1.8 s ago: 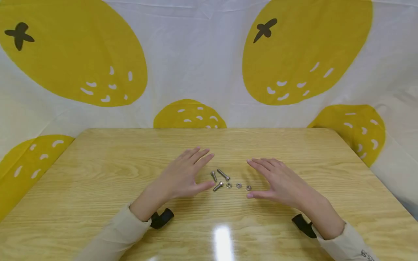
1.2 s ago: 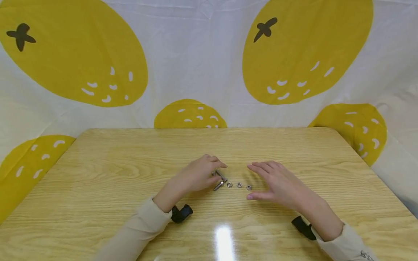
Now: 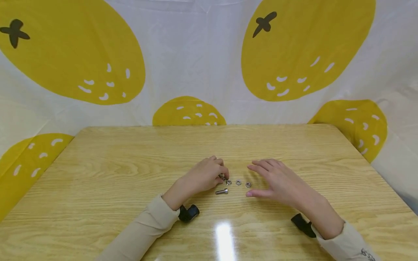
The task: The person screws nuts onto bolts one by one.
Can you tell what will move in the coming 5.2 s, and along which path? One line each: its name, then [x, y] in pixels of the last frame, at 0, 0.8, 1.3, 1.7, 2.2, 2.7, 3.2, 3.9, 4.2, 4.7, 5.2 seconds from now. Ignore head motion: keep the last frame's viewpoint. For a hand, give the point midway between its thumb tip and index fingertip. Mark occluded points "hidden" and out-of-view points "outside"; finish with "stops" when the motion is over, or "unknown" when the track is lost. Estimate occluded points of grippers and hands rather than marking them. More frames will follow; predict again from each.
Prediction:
long silver bolt: [224, 177] [224, 177] [221, 169] [218, 162] [212, 156] [201, 160] [205, 163] [213, 167] [211, 165] stops
silver hex nut: [248, 185] [248, 185] [248, 185] [248, 185] [248, 185] [248, 185] [247, 183] [249, 183] [250, 183] [248, 172] [239, 162]
short silver bolt: [222, 191] [223, 200] [217, 199] stops
left hand: [225, 183] [223, 180] [224, 168] [221, 160] [210, 156] [194, 162] [199, 167] [207, 170] [205, 168] stops
right hand: [248, 181] [248, 182] [248, 182] [248, 181] [248, 180] [246, 177] [246, 186] [246, 187] [246, 187] [247, 177] [239, 166]

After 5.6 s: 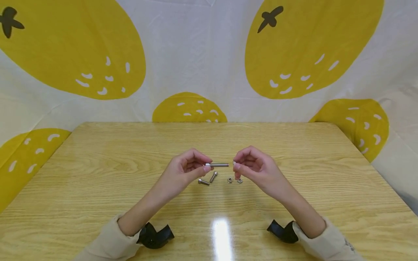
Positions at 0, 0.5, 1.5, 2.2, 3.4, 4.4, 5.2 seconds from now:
right hand: [234, 167] [230, 168] [227, 174] [229, 169] [228, 171] [228, 171] [228, 166]

